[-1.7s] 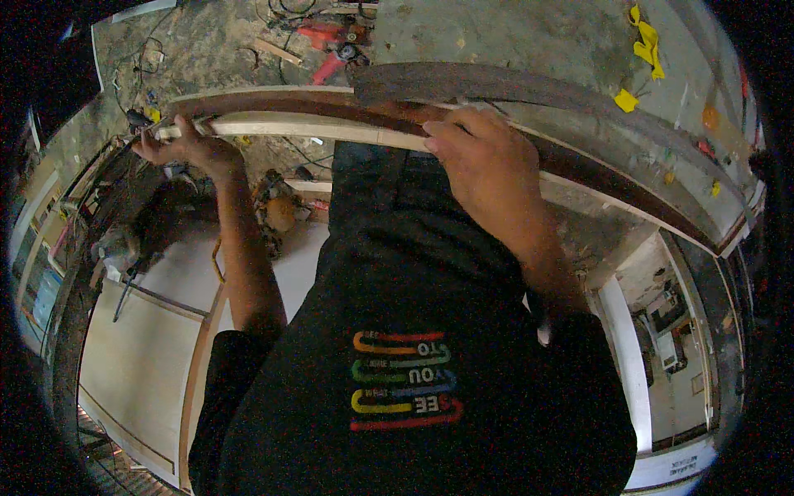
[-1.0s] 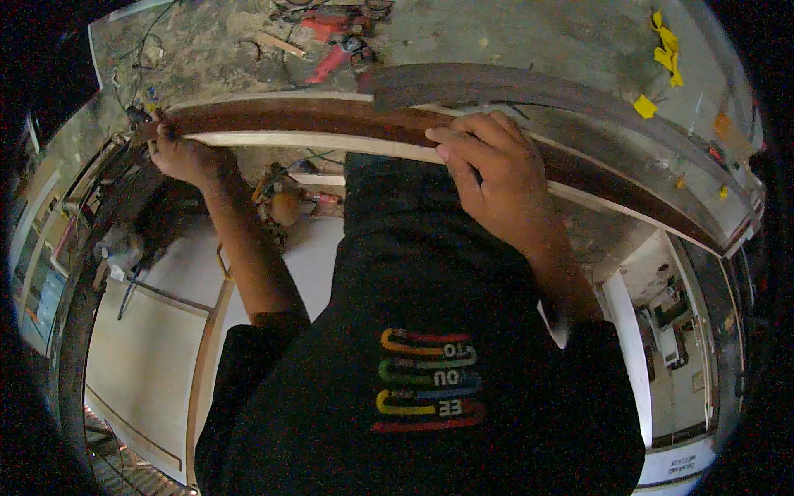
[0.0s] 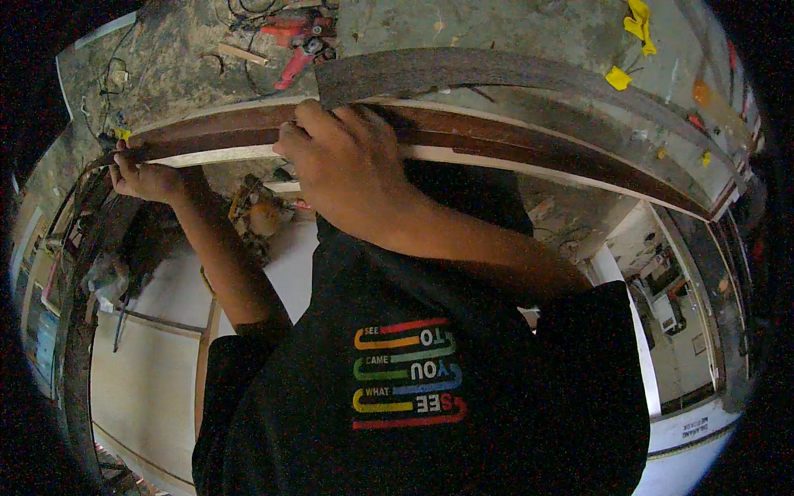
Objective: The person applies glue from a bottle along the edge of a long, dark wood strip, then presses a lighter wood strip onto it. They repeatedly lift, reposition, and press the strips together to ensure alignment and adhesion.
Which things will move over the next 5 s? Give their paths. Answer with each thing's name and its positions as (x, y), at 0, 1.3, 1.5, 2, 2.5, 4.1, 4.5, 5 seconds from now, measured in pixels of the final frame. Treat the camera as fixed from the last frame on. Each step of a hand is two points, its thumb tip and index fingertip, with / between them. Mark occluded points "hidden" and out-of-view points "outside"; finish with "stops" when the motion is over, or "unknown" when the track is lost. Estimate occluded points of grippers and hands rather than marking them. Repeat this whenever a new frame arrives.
long dark brown veneer strip: (409, 136) (385, 128) (411, 128) (331, 119) (330, 115) (422, 120) (370, 94) (385, 96)
left hand: (124, 156)/(119, 155) (135, 147)/(121, 144) (109, 161)/(108, 151) (103, 137)/(91, 138) (90, 107)/(84, 88) unknown
right hand: (289, 162)/(290, 141) (252, 161)/(251, 148) (304, 182)/(296, 164) (440, 137)/(449, 124) (439, 126)/(446, 122) (435, 121)/(446, 115) (438, 127)/(441, 121) (435, 142)/(447, 122)

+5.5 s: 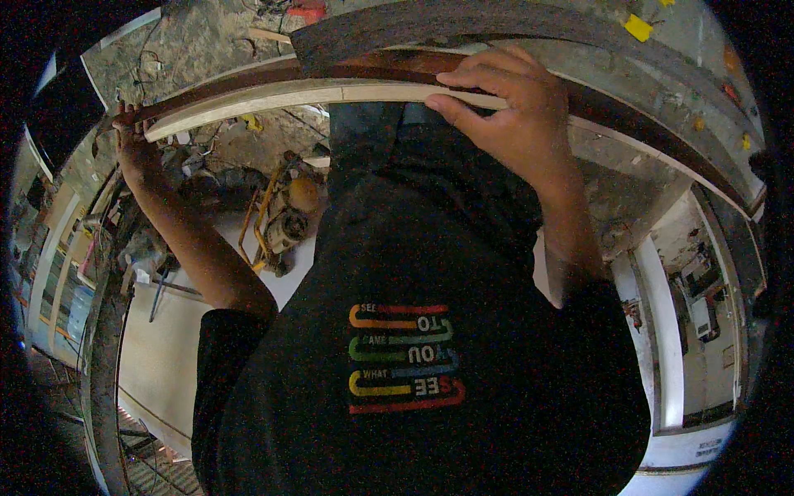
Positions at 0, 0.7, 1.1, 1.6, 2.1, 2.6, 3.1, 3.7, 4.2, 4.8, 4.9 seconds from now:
long dark brown veneer strip: (409, 74) (392, 67) (366, 73) (349, 67) (319, 66) (384, 59) (349, 69) (386, 72) (372, 71) (453, 76) (466, 70)
left hand: (124, 116)/(130, 101) (126, 131)/(137, 116) (130, 131)/(141, 119) (140, 134)/(143, 113) (141, 128)/(145, 109) (144, 119)/(150, 100) (154, 105)/(156, 87) (158, 130)/(162, 118) (219, 112)/(210, 95) (250, 116)/(255, 93) (276, 106)/(283, 81)
right hand: (438, 104)/(450, 78) (427, 106)/(444, 76) (382, 92)/(377, 77) (372, 89)/(382, 76) (322, 105)/(325, 77) (207, 119)/(186, 103) (169, 128)/(152, 118) (215, 112)/(201, 101) (382, 101)/(354, 76) (355, 107)/(353, 92) (367, 100)/(366, 85)

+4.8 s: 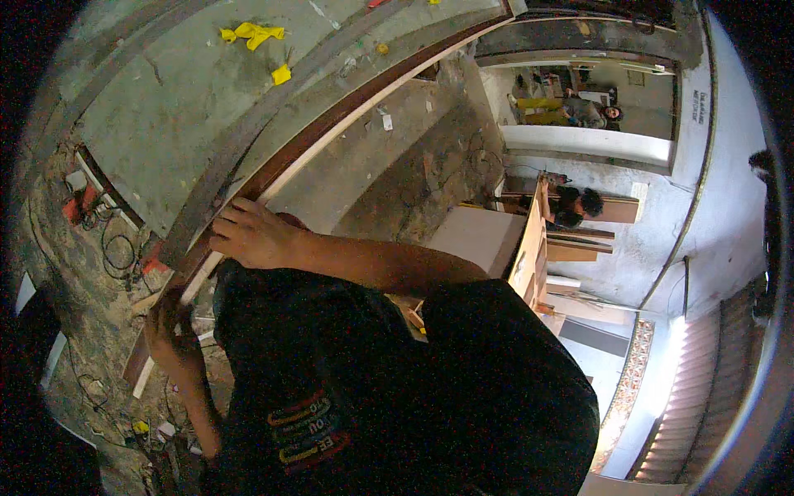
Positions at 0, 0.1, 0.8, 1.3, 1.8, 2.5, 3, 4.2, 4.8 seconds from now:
long dark brown veneer strip: (257, 186) (259, 176) (252, 177) (245, 178) (232, 200) (234, 197) (212, 232) (209, 231) (201, 246)
left hand: (182, 308)/(173, 290) (190, 289)/(182, 270) (200, 267)/(174, 241) (206, 250)/(189, 229) (225, 243)/(198, 233) (218, 241)/(191, 240) (184, 242)/(183, 273) (185, 239)/(181, 262) (183, 243)/(180, 262)
right hand: (227, 248)/(219, 240) (230, 238)/(222, 230) (223, 240)/(211, 232) (237, 222)/(218, 219) (252, 191)/(246, 164) (247, 200)/(237, 178) (199, 208)/(206, 197) (187, 193)/(197, 189) (182, 214)/(189, 212)

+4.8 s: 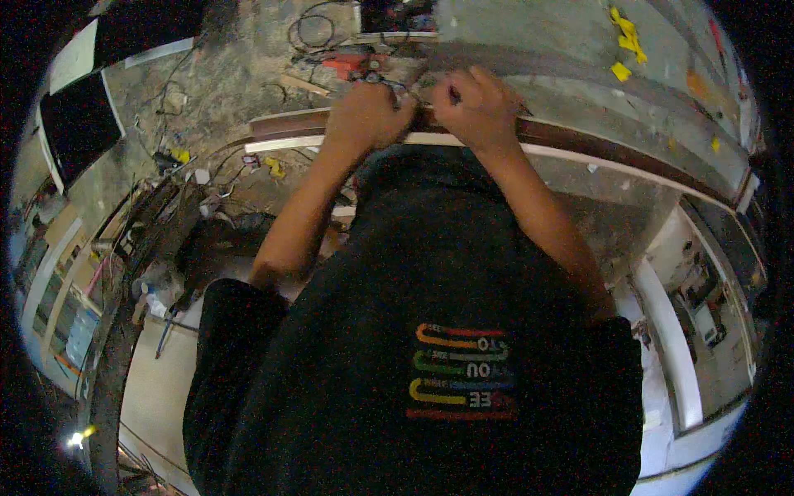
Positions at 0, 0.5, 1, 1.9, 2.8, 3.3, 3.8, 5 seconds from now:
long dark brown veneer strip: (428, 118) (464, 117) (447, 117) (440, 149) (458, 171) (479, 115) (494, 115) (486, 112)
left hand: (412, 98)/(382, 105) (412, 93)/(396, 72) (413, 136)/(430, 111) (250, 166)/(246, 150) (233, 168)/(225, 154) (379, 132)/(389, 96) (393, 126)/(399, 92) (401, 121)/(398, 83)
right hand: (446, 80)/(455, 86) (448, 73)/(459, 81) (462, 73)/(469, 79) (426, 152)/(422, 136) (416, 153)/(413, 137) (429, 139)/(440, 109) (467, 134)/(478, 109) (484, 131)/(507, 117)

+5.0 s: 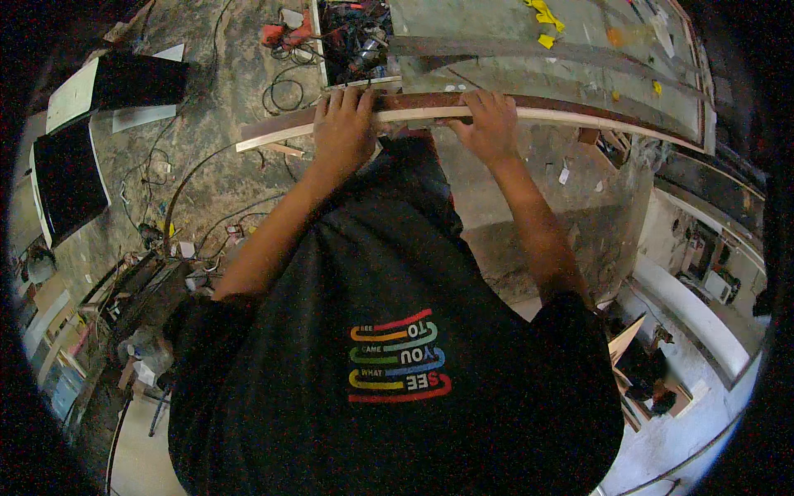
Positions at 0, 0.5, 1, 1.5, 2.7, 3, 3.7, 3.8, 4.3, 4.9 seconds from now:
long dark brown veneer strip: (447, 100) (441, 99) (432, 101) (428, 102) (404, 108) (394, 107) (415, 106) (415, 105) (453, 105) (447, 108)
short dark brown veneer strip: hidden hidden hidden hidden (184, 213) (181, 225) (177, 201) (172, 198) (230, 265) (249, 260)
left hand: (376, 124)/(369, 88) (371, 122)/(372, 90) (357, 122)/(356, 91) (244, 155)/(240, 141) (255, 155)/(249, 140) (236, 158)/(231, 145) (236, 153)/(237, 145) (236, 155)/(238, 144) (247, 171)/(240, 154) (239, 171)/(236, 159)
right hand: (450, 123)/(465, 101) (438, 124)/(456, 91) (440, 123)/(436, 99) (439, 126)/(435, 104) (446, 130)/(442, 110) (441, 124)/(441, 102) (246, 148)/(249, 141) (246, 148)/(250, 141) (250, 161)/(253, 152) (249, 164)/(251, 156)

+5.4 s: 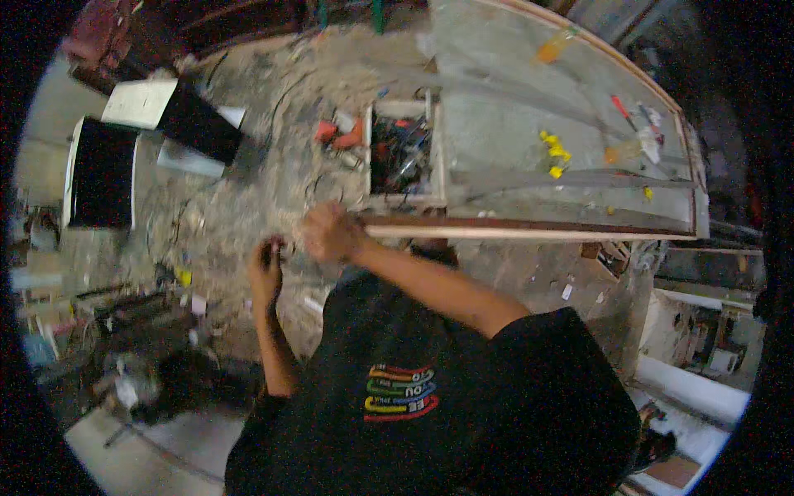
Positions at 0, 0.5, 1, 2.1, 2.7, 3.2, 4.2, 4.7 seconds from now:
short dark brown veneer strip: (263, 284) (236, 222) (430, 196) (557, 198) stops
left hand: (277, 242)/(278, 235) (114, 198)/(109, 179) (345, 179)/(335, 165) (513, 185)/(513, 169) (520, 232)/(528, 218) (507, 239)/(504, 223) (469, 229)/(468, 212) (466, 236)/(436, 214)
right hand: (307, 238)/(305, 226) (321, 264)/(306, 231) (504, 216)/(499, 220) (604, 197)/(607, 196) (603, 192)/(604, 195) (608, 216)/(610, 218) (611, 231)/(610, 231) (624, 247)/(630, 249)

